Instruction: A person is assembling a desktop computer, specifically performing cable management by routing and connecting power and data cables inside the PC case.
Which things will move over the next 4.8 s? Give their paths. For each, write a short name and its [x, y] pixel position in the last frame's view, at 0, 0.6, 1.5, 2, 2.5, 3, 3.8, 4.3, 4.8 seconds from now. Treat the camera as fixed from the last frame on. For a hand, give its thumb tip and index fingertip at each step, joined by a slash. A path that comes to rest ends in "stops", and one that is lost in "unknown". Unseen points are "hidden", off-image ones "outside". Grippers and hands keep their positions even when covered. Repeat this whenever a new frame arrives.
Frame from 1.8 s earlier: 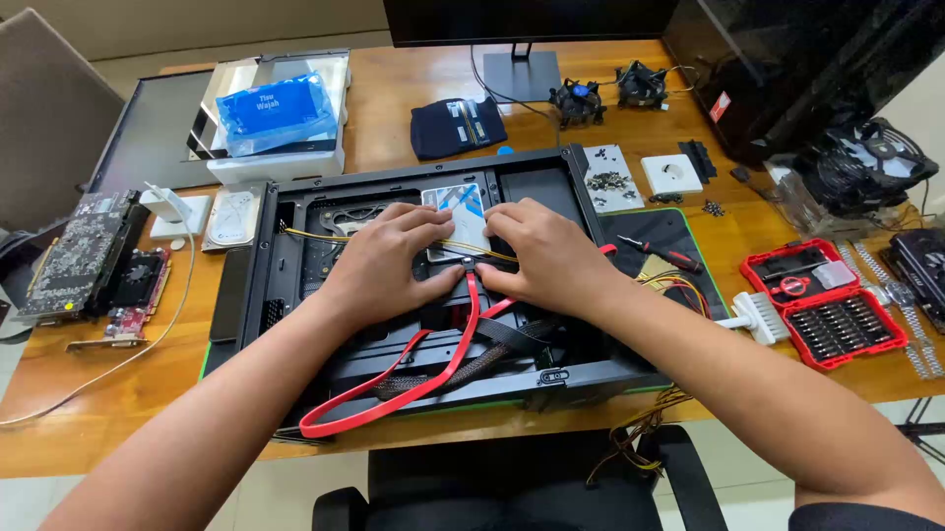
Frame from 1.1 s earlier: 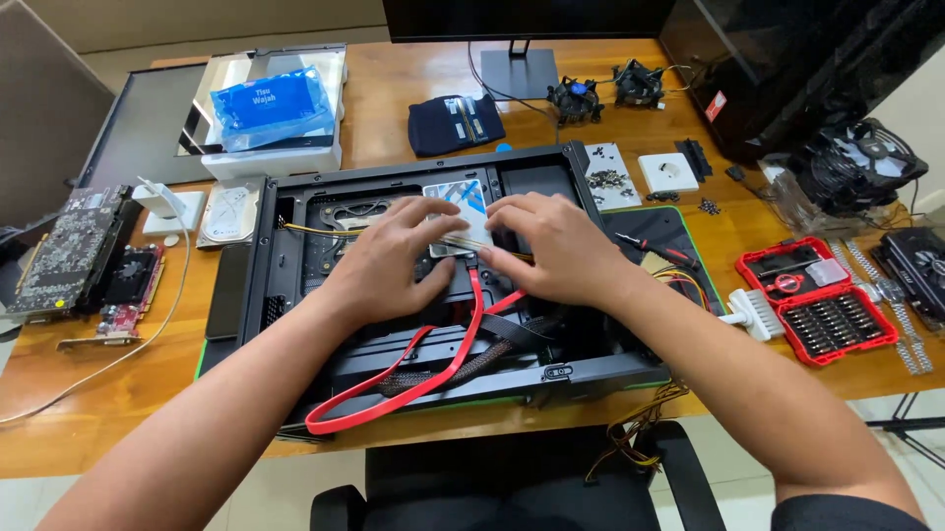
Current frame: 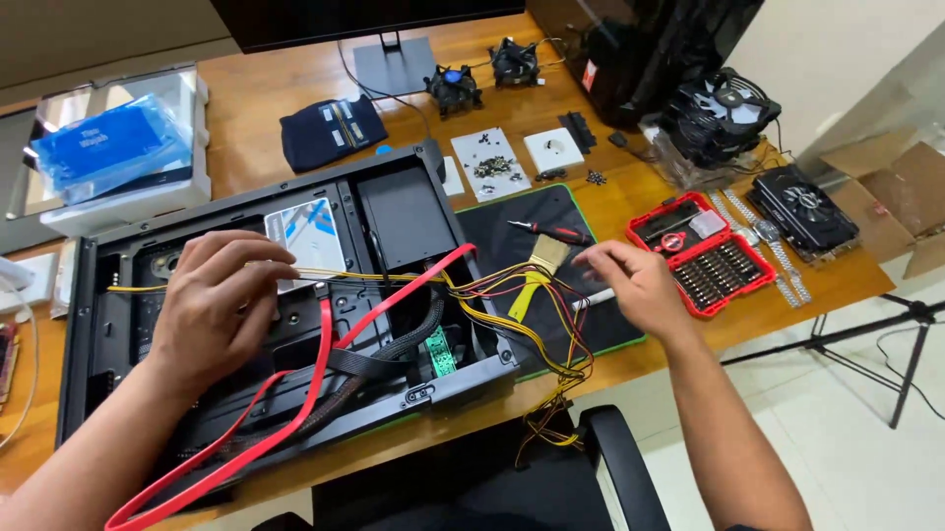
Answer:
long red SATA cable: [288, 428] [311, 415] [363, 331] [387, 386] [335, 423] [344, 474] [325, 352] [277, 384] [257, 315]
left hand: [276, 278]/[295, 274] [250, 362]/[246, 373] [140, 470]/[145, 480] [124, 465]/[132, 436] [295, 439]/[274, 394] [225, 397]/[220, 396] [224, 412]/[244, 397] [214, 363]/[264, 332] [144, 279]/[154, 271]
right hand: [591, 255]/[578, 262] [433, 277]/[417, 252] [587, 137]/[590, 139] [446, 295]/[433, 245] [375, 339]/[343, 314] [401, 386]/[376, 379] [312, 418]/[280, 405] [305, 404]/[279, 407] [308, 377]/[268, 332]

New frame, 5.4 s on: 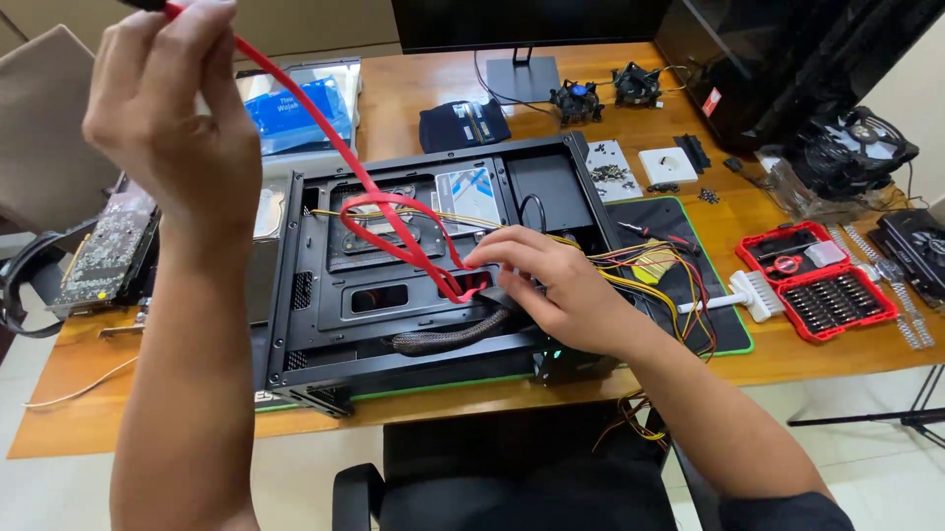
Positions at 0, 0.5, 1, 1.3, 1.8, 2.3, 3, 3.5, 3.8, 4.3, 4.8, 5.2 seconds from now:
long red SATA cable: [384, 207] [459, 232] [458, 336] [433, 329] [433, 337] [441, 350] [426, 357] [426, 352] [423, 352] [424, 321] [449, 287] [473, 324]
yellow, red and black power cable bundle: [664, 299] [664, 299] [664, 299] [664, 299] [664, 299] [664, 299] [664, 299] [664, 299] [664, 299] [664, 299] [640, 246] [668, 305]
left hand: [215, 12]/[221, 2] outside/[278, 1] [474, 204]/[454, 193] [463, 201]/[449, 185] [449, 210]/[454, 197] [463, 236]/[463, 225] [431, 283]/[443, 273] [440, 287]/[452, 271] [443, 283]/[450, 270] [397, 160]/[414, 168] [263, 240]/[264, 238] [517, 190]/[519, 179]
right hand: [501, 274]/[467, 265] [500, 272]/[475, 275] [505, 155]/[494, 132] [476, 177]/[473, 149] [477, 181]/[473, 149] [479, 204]/[462, 196] [483, 209]/[481, 202] [551, 244]/[551, 239] [556, 252]/[554, 248] [555, 273]/[549, 266] [596, 243]/[592, 241] [604, 244]/[625, 198]

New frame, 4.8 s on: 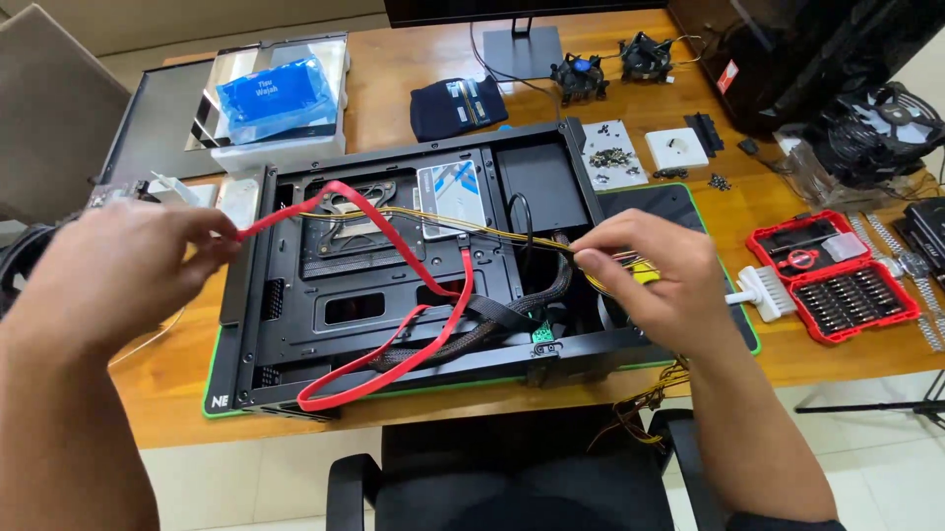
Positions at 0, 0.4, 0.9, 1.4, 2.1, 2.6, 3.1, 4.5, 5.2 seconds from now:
long red SATA cable: [433, 288] [440, 349] [452, 323] [477, 301] [456, 306] [465, 302] [466, 308] [432, 312] [458, 313]
yellow, red and black power cable bundle: [628, 263] [662, 320] stops
left hand: [222, 249]/[226, 245] [488, 199]/[489, 188] [588, 279]/[586, 289] [459, 198]/[491, 183] [199, 421]/[211, 396] [200, 421]/[200, 402] [371, 407]/[346, 385] [414, 317]/[424, 314] [410, 304]/[415, 298]
right hand: [579, 256]/[576, 253] [584, 263]/[607, 213] [581, 362]/[572, 334] [607, 268]/[609, 248] [591, 227]/[585, 207] [551, 191]/[538, 124] [569, 224]/[541, 220] [510, 263]/[505, 226] [519, 239]/[494, 254]

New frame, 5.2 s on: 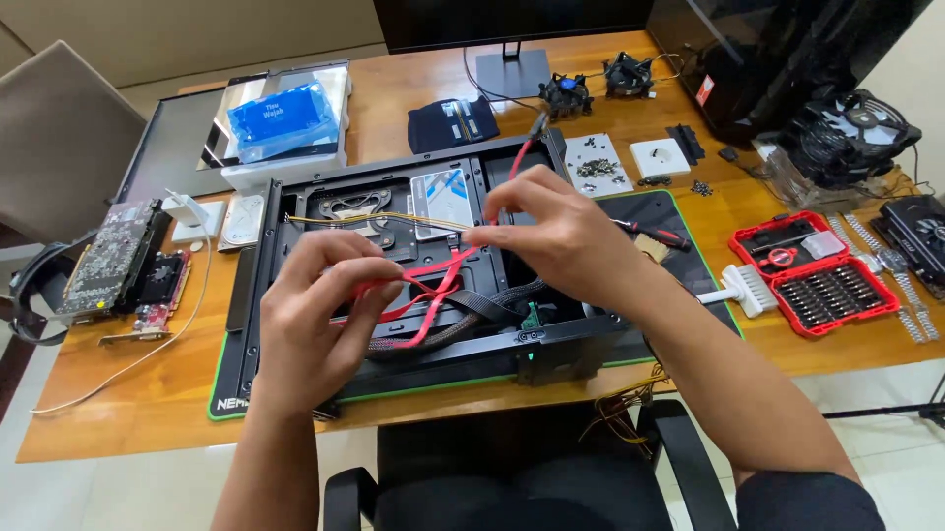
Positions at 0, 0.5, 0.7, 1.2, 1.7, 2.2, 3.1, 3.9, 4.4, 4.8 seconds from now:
long red SATA cable: [440, 288] [417, 341] [423, 338] [421, 337] [450, 265] [457, 278] [442, 288] [444, 305] stops
left hand: [398, 281]/[402, 274] [409, 308]/[421, 296] [409, 271]/[416, 266] [406, 249]/[408, 250] [375, 248]/[373, 243] [372, 368]/[385, 345] [339, 376]/[349, 344] [235, 402]/[261, 378] [259, 336]/[267, 283] [278, 328]/[283, 282]
right hand: [497, 226]/[475, 240] [456, 328]/[427, 266] [439, 330]/[422, 261] [452, 332]/[463, 336] [571, 312]/[572, 302] [575, 211]/[578, 202] [551, 203]/[545, 183] [688, 364]/[692, 372] unknown

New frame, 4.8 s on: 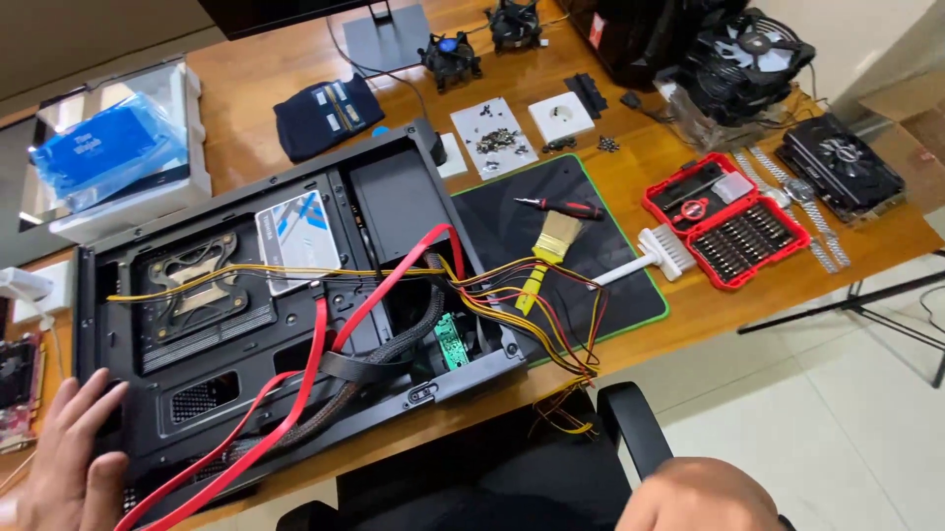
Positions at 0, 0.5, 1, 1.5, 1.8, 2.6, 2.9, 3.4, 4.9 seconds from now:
long red SATA cable: [303, 395] [303, 395] [303, 395] [301, 401] [290, 411] stops
black PC case: [288, 324] [288, 324] [310, 322] [324, 321] [332, 323] [302, 328] [304, 323] [301, 324] [243, 372]
yellow, red and black power cable bundle: [543, 317] [543, 317] [543, 317] [543, 317] [543, 317] [543, 317] [543, 317] [543, 317] [632, 374]
left hand: [110, 459]/[115, 386] [118, 453]/[123, 399] [120, 459]/[132, 411] outside/[146, 521] [77, 490]/[112, 425] [100, 467]/[128, 419] stops

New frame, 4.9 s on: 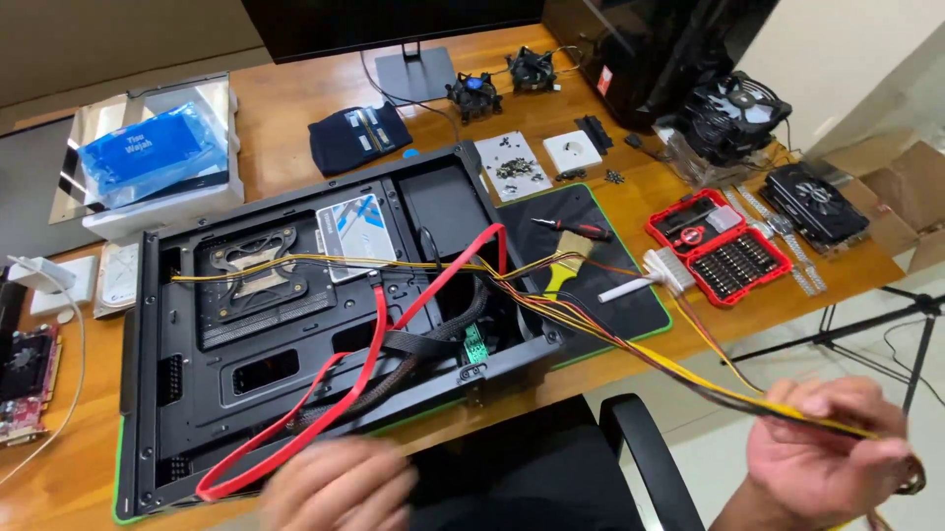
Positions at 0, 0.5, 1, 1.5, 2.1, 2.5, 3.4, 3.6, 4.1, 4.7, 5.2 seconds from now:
yellow, red and black power cable bundle: [664, 361] [708, 441] [747, 361] [672, 337] [600, 376] [572, 367] [532, 380] [527, 379] [540, 361] [531, 378] [524, 381]
right hand: [888, 454]/[829, 394] outside/[826, 440] outside/[930, 366] [739, 357]/[676, 381] [626, 404]/[606, 436] [637, 386]/[614, 382] [593, 391]/[588, 403] [591, 383]/[586, 394] [637, 326]/[631, 324] [639, 319]/[624, 320] [599, 299]/[587, 319]

